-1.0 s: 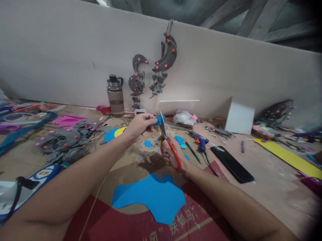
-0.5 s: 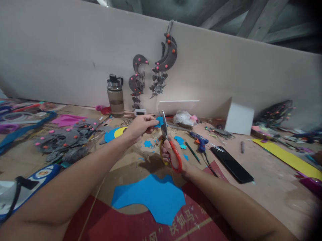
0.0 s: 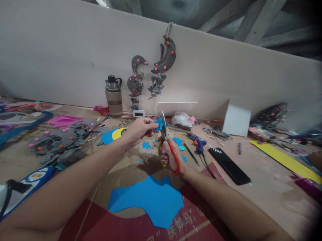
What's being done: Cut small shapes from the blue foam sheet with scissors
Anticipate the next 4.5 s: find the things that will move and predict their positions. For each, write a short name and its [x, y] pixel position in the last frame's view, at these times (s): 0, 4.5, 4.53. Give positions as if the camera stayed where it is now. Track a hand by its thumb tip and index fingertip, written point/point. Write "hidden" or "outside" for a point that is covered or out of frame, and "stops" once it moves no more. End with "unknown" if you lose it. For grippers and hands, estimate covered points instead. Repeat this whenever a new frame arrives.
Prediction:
left hand: [160, 126]/[155, 129] [157, 120]/[154, 122] [157, 120]/[154, 122]

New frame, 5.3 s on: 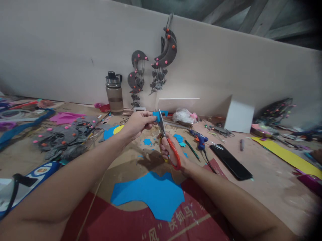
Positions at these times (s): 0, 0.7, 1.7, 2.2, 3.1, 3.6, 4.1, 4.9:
scissors with red and yellow handles: [166, 139] [166, 139] [167, 138] [167, 138] [167, 138] [166, 138] [173, 134] [175, 142]
small blue foam star: [157, 116] [157, 116] [158, 117] [159, 118] [160, 120] [156, 117] [155, 129] [157, 140]
left hand: [160, 118]/[154, 121] [159, 118]/[154, 121] [161, 120]/[155, 123] [161, 122]/[156, 125] [164, 123]/[157, 128] [157, 117]/[156, 122] [153, 130]/[156, 132] [155, 141]/[155, 141]
right hand: [160, 137]/[161, 142] [157, 141]/[161, 142] [160, 139]/[165, 144] [159, 140]/[165, 142] [161, 137]/[163, 142] [164, 132]/[163, 141] [164, 127]/[167, 132] [165, 139]/[169, 140]

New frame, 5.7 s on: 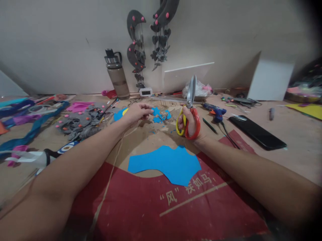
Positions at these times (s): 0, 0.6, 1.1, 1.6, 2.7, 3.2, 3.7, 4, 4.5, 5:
scissors with red and yellow handles: [190, 112] [189, 112] [189, 114] [190, 113] [189, 113] [190, 114] [190, 113] [185, 112] [202, 103] [187, 105]
large blue foam sheet: [168, 163] [168, 163] [168, 163] [168, 163] [172, 164] [169, 168] [162, 104] [142, 85] [152, 81] [129, 73]
small blue foam star: [156, 111] [159, 119] [159, 119] [156, 119] [141, 132] stops
left hand: [155, 112]/[152, 110] [155, 121]/[155, 118] [156, 122]/[157, 120] [155, 120]/[155, 116] [170, 164]/[168, 151] [170, 166]/[169, 150] [162, 99]/[161, 98] [140, 77]/[136, 79] [150, 79]/[143, 80] [141, 70]/[138, 76]
right hand: [183, 107]/[182, 113] [183, 106]/[184, 114] [182, 107]/[183, 117] [182, 107]/[182, 114] [182, 107]/[182, 115] [182, 107]/[182, 114] [181, 110]/[182, 112] [174, 117]/[177, 109] [184, 100]/[182, 99] [175, 102]/[176, 105]

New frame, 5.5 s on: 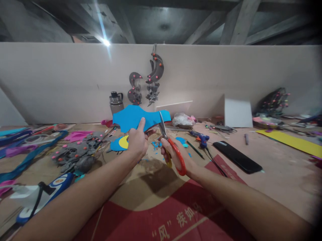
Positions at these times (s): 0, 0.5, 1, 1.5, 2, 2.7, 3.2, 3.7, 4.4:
large blue foam sheet: [137, 118] [138, 120] [137, 121] [138, 125] [143, 131] [135, 123] [139, 123] [142, 124] [147, 122]
left hand: [145, 113]/[143, 125] [146, 116]/[141, 130] [145, 117]/[142, 129] [148, 123]/[147, 129] [144, 131]/[144, 133] [137, 119]/[137, 128] [145, 122]/[144, 131] [148, 122]/[148, 132] [145, 121]/[140, 128]
right hand: [160, 139]/[162, 146] [160, 139]/[164, 147] [159, 140]/[164, 147] [159, 140]/[164, 149] [162, 142]/[163, 150] [159, 139]/[162, 148] [155, 144]/[161, 151] [156, 141]/[161, 149] [159, 139]/[165, 148]

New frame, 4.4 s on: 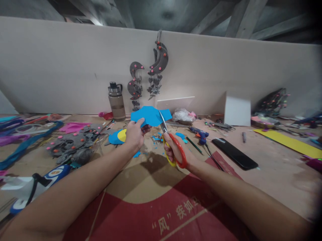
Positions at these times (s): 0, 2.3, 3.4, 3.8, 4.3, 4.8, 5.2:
scissors with red and yellow handles: [169, 137] [178, 140] [176, 139] [176, 136] [175, 130] [174, 123] [173, 114]
large blue foam sheet: [148, 116] [167, 177] stops
palm-sized blue foam piece: hidden [164, 138] [155, 127] [150, 121] [156, 148] [154, 133] [154, 94]
left hand: [146, 115]/[141, 121] [166, 136]/[162, 132] unknown
right hand: [161, 133]/[166, 142] [174, 132]/[171, 138] [172, 133]/[172, 141] [169, 131]/[171, 137] [166, 129]/[172, 133] [166, 125]/[171, 126] [163, 118]/[164, 109]

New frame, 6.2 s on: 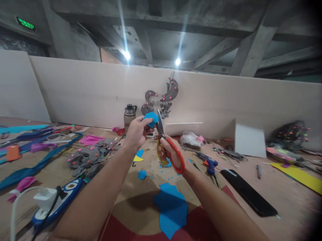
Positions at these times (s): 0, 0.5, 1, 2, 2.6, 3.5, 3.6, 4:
left hand: [155, 119]/[150, 120] [156, 120]/[151, 121] [155, 119]/[152, 121] [158, 119]/[153, 122] [158, 119]/[152, 122] [161, 121]/[156, 123] stops
right hand: [161, 138]/[156, 140] [160, 139]/[157, 142] [160, 139]/[158, 141] [161, 139]/[161, 143] [161, 139]/[163, 146] [161, 138]/[163, 144] [161, 138]/[163, 143] [161, 138]/[164, 146]

